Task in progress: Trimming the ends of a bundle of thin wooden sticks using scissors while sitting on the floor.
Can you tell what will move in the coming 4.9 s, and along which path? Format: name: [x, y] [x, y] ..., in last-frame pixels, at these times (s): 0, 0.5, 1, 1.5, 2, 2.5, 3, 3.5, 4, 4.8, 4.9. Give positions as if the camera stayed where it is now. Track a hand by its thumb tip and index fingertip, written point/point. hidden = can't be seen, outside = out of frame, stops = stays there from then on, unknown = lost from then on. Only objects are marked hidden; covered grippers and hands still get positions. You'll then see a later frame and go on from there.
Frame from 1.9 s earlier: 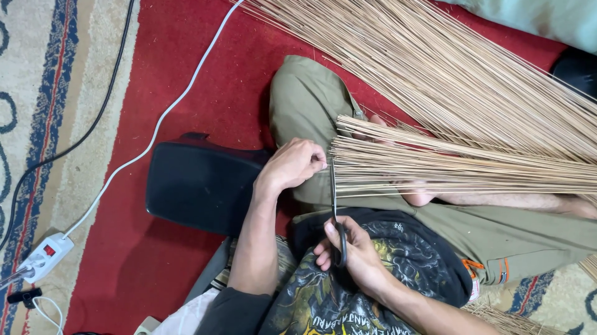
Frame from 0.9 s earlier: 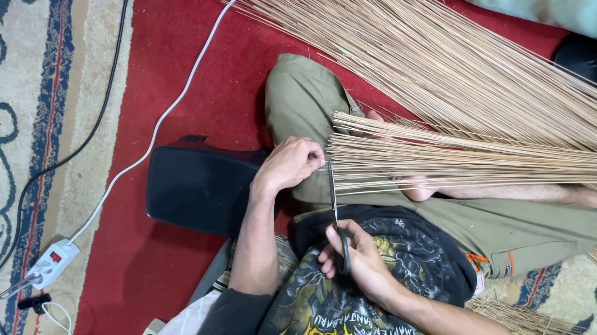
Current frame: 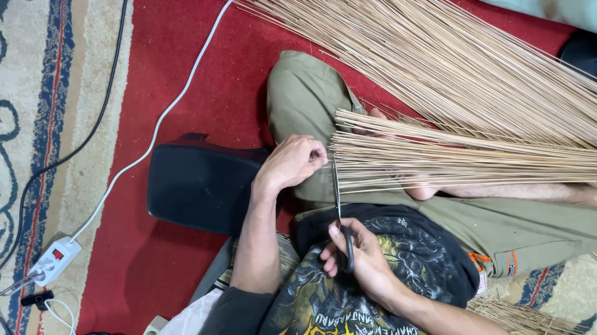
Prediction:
black-handled scissors: [340, 222] [340, 223] [339, 223] [341, 218] [340, 221] [342, 219] [347, 217] [350, 215] [345, 217] stops
right hand: [330, 229]/[328, 231] [330, 230]/[328, 231] [333, 230]/[327, 231] [339, 225]/[327, 227] [332, 227]/[327, 225] [342, 224]/[328, 228] [357, 219]/[334, 227] [360, 217]/[338, 224] [342, 226]/[332, 226] [336, 229]/[333, 229] [336, 230]/[333, 228]

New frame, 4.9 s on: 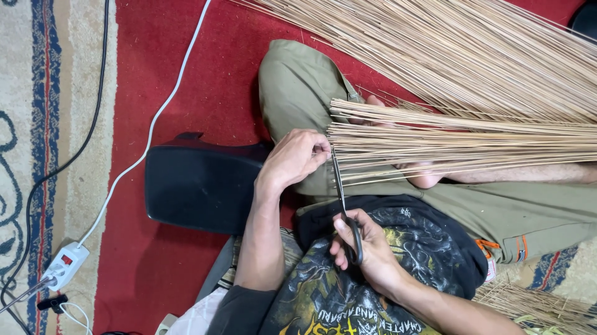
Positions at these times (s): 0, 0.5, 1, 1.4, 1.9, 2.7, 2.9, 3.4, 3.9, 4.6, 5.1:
black-handled scissors: [345, 212] [346, 214] [347, 216] [346, 210] [343, 208] [340, 221] [350, 216] [440, 116] [463, 88] [425, 87] [420, 90]
small bundle of thin wooden sticks: [462, 143] [463, 144] [462, 144] [463, 143] [462, 143] [466, 142] [466, 142] [504, 133] [489, 132] [465, 152] [465, 152]
left hand: [327, 153]/[329, 154] [325, 154]/[326, 161] [324, 154]/[328, 161] [327, 157]/[329, 164] [326, 160]/[328, 169] [319, 151]/[317, 158] [316, 142]/[318, 143] [399, 125]/[406, 122] [429, 112]/[431, 109] [396, 116]/[393, 121] [388, 111]/[388, 109]
right hand: [336, 224]/[334, 222] [334, 227]/[335, 225] [333, 227]/[334, 226] [331, 219]/[331, 222] [327, 218]/[329, 223] [326, 239]/[329, 238] [337, 245]/[339, 237] [402, 148]/[421, 122] [435, 116]/[448, 92] [421, 107]/[425, 90] [421, 110]/[427, 91]

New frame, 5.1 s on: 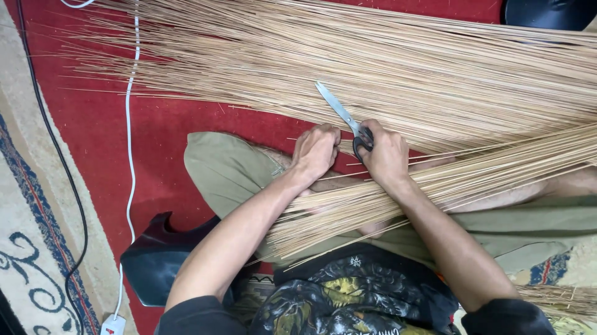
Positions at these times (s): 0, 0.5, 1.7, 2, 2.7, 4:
black-handled scissors: [354, 128] [347, 128] [339, 136] [331, 217] [301, 329] [300, 327]
left hand: [332, 152]/[332, 149] [342, 153]/[345, 140] [275, 203]/[274, 186] [232, 242]/[236, 239] [259, 257]/[264, 249] [263, 252]/[268, 249]
right hand: [362, 149]/[363, 127] [357, 152]/[357, 129] [331, 168]/[341, 133] [324, 248]/[326, 215] outside outside/[295, 331]

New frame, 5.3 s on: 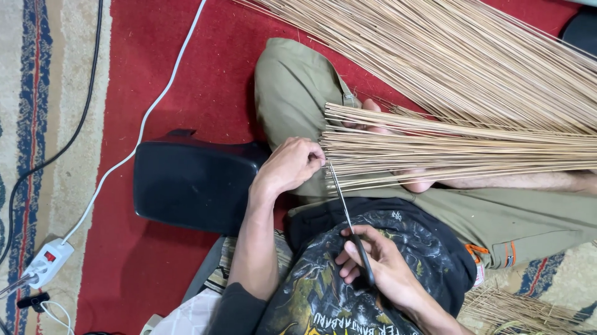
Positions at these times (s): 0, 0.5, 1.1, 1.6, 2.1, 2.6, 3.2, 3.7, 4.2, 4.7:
black-handled scissors: [351, 229] [349, 226] [349, 224] [345, 225] [344, 227] [346, 231] [344, 226] [343, 227] [342, 222] [341, 221]
right hand: [346, 246]/[341, 237] [345, 242]/[338, 235] [345, 238]/[338, 232] [340, 238]/[332, 233] [340, 241]/[333, 235] [342, 247]/[334, 239] [340, 241]/[332, 235] [338, 240]/[331, 236] [336, 237]/[329, 232] [334, 235]/[328, 230]

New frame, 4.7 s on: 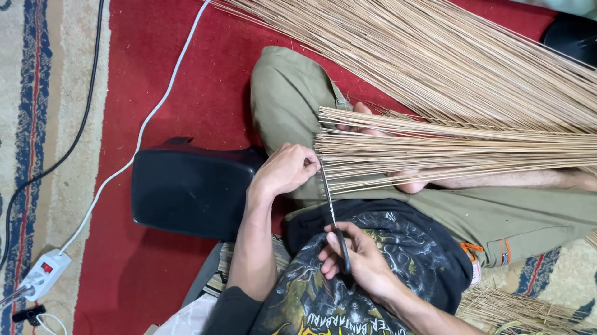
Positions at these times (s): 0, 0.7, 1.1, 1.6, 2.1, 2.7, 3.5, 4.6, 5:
black-handled scissors: [335, 224] [335, 224] [335, 223] [339, 222] [336, 213] [336, 221] [432, 128] [445, 96] [442, 107]
small bundle of thin wooden sticks: [451, 150] [448, 149] [447, 150] [445, 149] [445, 149] [443, 150] [483, 140] [460, 148] [472, 146]
left hand: [314, 163]/[316, 172] [314, 165]/[316, 174] [314, 164]/[317, 171] [316, 167]/[318, 172] [316, 173]/[318, 180] [311, 171]/[316, 180] [396, 122]/[397, 123] [398, 119]/[394, 123] [362, 109]/[357, 102]
right hand: [328, 238]/[322, 233] [328, 237]/[323, 233] [330, 235]/[325, 235] [332, 237]/[325, 231] [331, 224]/[322, 219] [330, 236]/[323, 230] [414, 152]/[430, 130] [442, 116]/[445, 98] [436, 126]/[439, 107]

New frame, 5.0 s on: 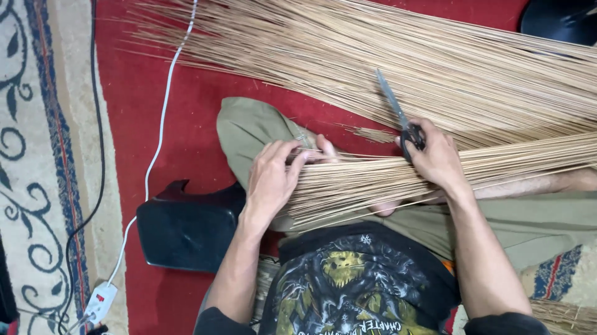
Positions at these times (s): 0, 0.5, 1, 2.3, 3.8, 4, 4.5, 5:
black-handled scissors: [405, 125] [426, 145] [328, 275] [313, 272] [307, 268] stops
small bundle of thin wooden sticks: [427, 171] [402, 184] [395, 188] stops
left hand: [306, 154]/[302, 146] [277, 204]/[282, 206] [278, 209]/[283, 218] [279, 206]/[285, 211] [279, 206]/[280, 219] [279, 206]/[282, 220] [276, 205]/[282, 215] [277, 206]/[284, 213]
right hand: [401, 146]/[403, 124] [407, 163]/[424, 139] [321, 296]/[317, 279] [308, 288]/[306, 282] [300, 282]/[301, 277] [299, 283]/[300, 278] [297, 279]/[297, 273] [297, 278]/[297, 273]

